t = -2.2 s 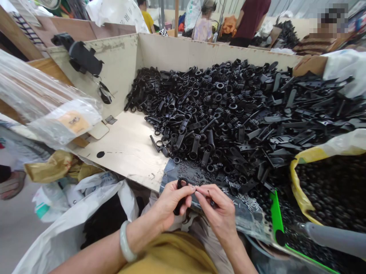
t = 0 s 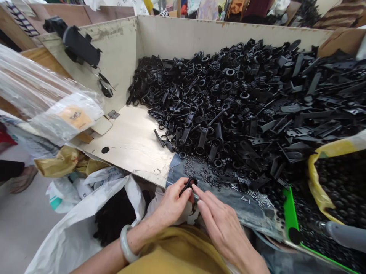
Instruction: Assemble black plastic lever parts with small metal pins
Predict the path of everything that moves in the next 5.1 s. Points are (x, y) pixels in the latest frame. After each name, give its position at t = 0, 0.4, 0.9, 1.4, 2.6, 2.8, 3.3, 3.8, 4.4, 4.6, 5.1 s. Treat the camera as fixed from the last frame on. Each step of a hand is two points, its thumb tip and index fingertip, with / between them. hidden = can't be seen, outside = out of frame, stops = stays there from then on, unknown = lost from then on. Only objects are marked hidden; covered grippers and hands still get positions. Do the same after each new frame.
black ring-ended plastic lever: (186, 187) (188, 187) (188, 187) (188, 184) (187, 182) (189, 188) (203, 177) (205, 186) (201, 186) (208, 194) (212, 203)
flat black plastic cover plate: hidden hidden hidden hidden (227, 179) (226, 175) (211, 189) (208, 194) (201, 195) hidden hidden
thin metal pin tool: (201, 197) (195, 193) (195, 192) (195, 191) hidden hidden hidden hidden hidden hidden hidden
left hand: (193, 189)/(194, 186) (192, 188)/(194, 185) (192, 188)/(194, 189) (192, 187)/(193, 185) (195, 185)/(190, 183) (198, 183)/(192, 179) (214, 175)/(205, 165) (211, 180)/(210, 178) (209, 184)/(206, 172) (211, 201)/(203, 172) (201, 210)/(207, 192)
right hand: (202, 202)/(194, 187) (202, 195)/(193, 195) (205, 195)/(196, 192) (202, 195)/(199, 200) (230, 188)/(227, 178) (231, 178)/(228, 176) (210, 186)/(207, 176) (210, 203)/(207, 189) (210, 201)/(208, 190) (211, 195)/(211, 191) (213, 198)/(215, 206)

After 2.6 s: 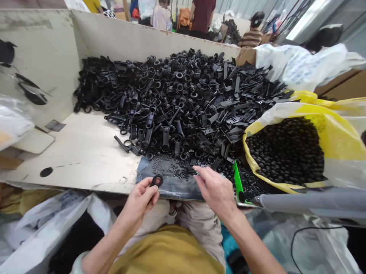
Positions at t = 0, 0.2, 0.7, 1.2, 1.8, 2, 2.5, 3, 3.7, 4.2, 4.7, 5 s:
black ring-ended plastic lever: (154, 183) (156, 188) (168, 174) (170, 182) (168, 183) (175, 189) (178, 195) (168, 194) (87, 163) (90, 163) stops
black ring-ended plastic lever: (122, 144) (122, 144) (122, 144) (122, 144) (122, 144) (122, 144) (122, 144) (122, 144) (135, 162) (147, 180) (156, 185) (161, 191)
flat black plastic cover plate: (191, 170) (190, 167) (176, 183) (173, 188) (168, 192) hidden hidden hidden hidden hidden hidden hidden
left hand: (162, 184)/(159, 183) (163, 181)/(160, 180) (175, 169)/(169, 163) (173, 174)/(174, 173) (172, 179)/(171, 169) (176, 194)/(169, 170) (169, 205)/(173, 187) (154, 203)/(160, 204) (81, 165)/(80, 167) (160, 171)/(159, 167) (159, 172)/(166, 173) (171, 186)/(167, 180)
right hand: (194, 178)/(191, 169) (194, 169)/(193, 168) (175, 181)/(172, 172) (177, 196)/(172, 184) (176, 195)/(174, 185) (176, 188)/(177, 185) (178, 191)/(181, 198) (162, 191)/(163, 191) unknown

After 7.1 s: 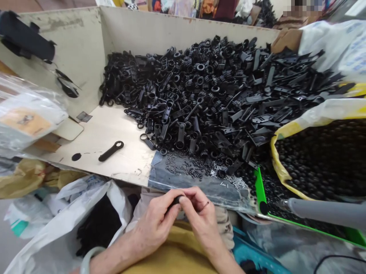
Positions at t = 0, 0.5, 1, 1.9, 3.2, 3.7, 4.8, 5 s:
black ring-ended plastic lever: (176, 201) (178, 202) (173, 206) (178, 171) (180, 170) (180, 173) (165, 176) (164, 176)
round ribbed black plastic insert: (179, 199) (181, 192) (178, 194) (181, 170) (183, 169) hidden (168, 171) (167, 171)
left hand: (179, 205)/(188, 197) (188, 213)/(188, 205) (185, 199)/(186, 199) (175, 172)/(179, 172) (176, 171)/(178, 173) (173, 170)/(177, 173) (182, 177)/(180, 180) (180, 176)/(179, 181)
right hand: (182, 195)/(178, 192) (187, 191)/(179, 185) (182, 195)/(174, 186) (201, 177)/(196, 177) (199, 181)/(194, 182) (191, 178)/(188, 178) (184, 177)/(183, 178) (185, 177)/(183, 179)

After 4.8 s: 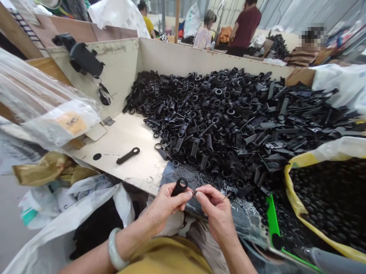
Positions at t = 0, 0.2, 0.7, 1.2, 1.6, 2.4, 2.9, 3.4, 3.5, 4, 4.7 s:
black ring-ended plastic lever: (179, 188) (178, 188) (173, 188) (175, 191) (178, 190) (187, 202) (188, 200) (184, 196) (184, 195) (185, 195) (182, 195)
round ribbed black plastic insert: (182, 183) (181, 184) (176, 184) (178, 186) (181, 186) (191, 193) (191, 192) (187, 192) stops
thin metal pin tool: hidden hidden hidden hidden (208, 205) (220, 216) (206, 210) (198, 206) (196, 205) (189, 202) hidden
left hand: (196, 192)/(192, 195) (194, 191)/(191, 195) (185, 189)/(181, 196) (190, 193)/(185, 198) (194, 192)/(189, 197) (200, 206)/(194, 207) (192, 217)/(193, 207) (187, 198)/(186, 206) (187, 198)/(186, 205) (187, 198)/(188, 204) (185, 198)/(185, 203)
right hand: (197, 192)/(195, 193) (198, 193)/(195, 194) (200, 197)/(195, 192) (199, 196)/(195, 196) (196, 195)/(193, 195) (201, 203)/(199, 200) (196, 200)/(192, 199) (193, 212)/(188, 198) (199, 209)/(196, 197) (197, 204)/(188, 203) (199, 208)/(188, 204)

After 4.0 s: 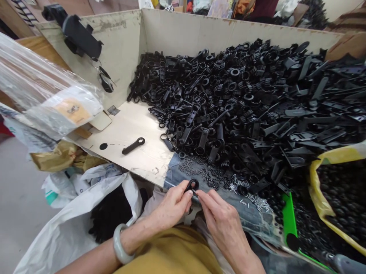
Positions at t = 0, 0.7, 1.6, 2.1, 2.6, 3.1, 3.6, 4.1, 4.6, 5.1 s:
black ring-ended plastic lever: (192, 187) (188, 187) (171, 176) (184, 183) (188, 182) (192, 185) (196, 185) (200, 188) (162, 173) (132, 145)
round ribbed black plastic insert: (194, 184) (191, 184) (174, 172) (187, 169) (187, 169) hidden hidden hidden hidden hidden
flat black plastic cover plate: hidden hidden hidden (245, 137) (241, 153) (204, 200) (199, 198) hidden hidden hidden
left hand: (194, 191)/(194, 196) (191, 190)/(190, 195) (178, 177)/(177, 175) (193, 174)/(192, 175) (195, 174)/(194, 172) (208, 186)/(200, 175) (205, 182)/(203, 175) (212, 194)/(211, 193) (164, 180)/(169, 175) (137, 146)/(134, 139)
right hand: (204, 198)/(195, 196) (205, 200)/(194, 196) (279, 144)/(271, 142) (243, 140)/(244, 137) (246, 158)/(238, 148) (210, 209)/(205, 195) (205, 203)/(200, 193) (207, 201)/(209, 188) (185, 183)/(183, 174) (204, 132)/(207, 130)

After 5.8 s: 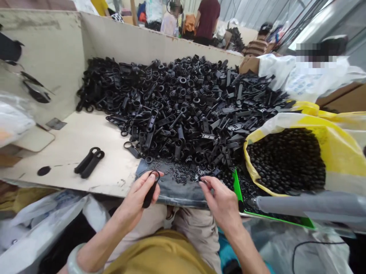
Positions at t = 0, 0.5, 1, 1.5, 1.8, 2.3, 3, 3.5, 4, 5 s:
black ring-ended plastic lever: (150, 189) (157, 198) (156, 200) (162, 199) (163, 198) (170, 208) (152, 212) (153, 217) (153, 196) (154, 192)
round ribbed black plastic insert: hidden (168, 192) (171, 189) (166, 193) (167, 195) (163, 196) (157, 197) (160, 200) (157, 191) (158, 188)
thin metal pin tool: hidden hidden (190, 195) (186, 199) hidden hidden hidden hidden hidden (176, 197)
left hand: (158, 173)/(162, 175) (167, 183)/(170, 182) (166, 196)/(169, 183) (167, 208)/(172, 201) (172, 201)/(171, 205) (165, 211)/(174, 202) (164, 208)/(164, 198) (165, 212)/(168, 209) (162, 202)/(159, 204) (157, 192)/(155, 198)
right hand: (200, 184)/(198, 183) (173, 189)/(171, 194) (175, 187)/(170, 183) (174, 191)/(166, 187) (175, 196)/(166, 191) (171, 204)/(170, 191) (161, 194)/(156, 188) (164, 201)/(156, 195) (174, 196)/(170, 187) (164, 191)/(161, 194)

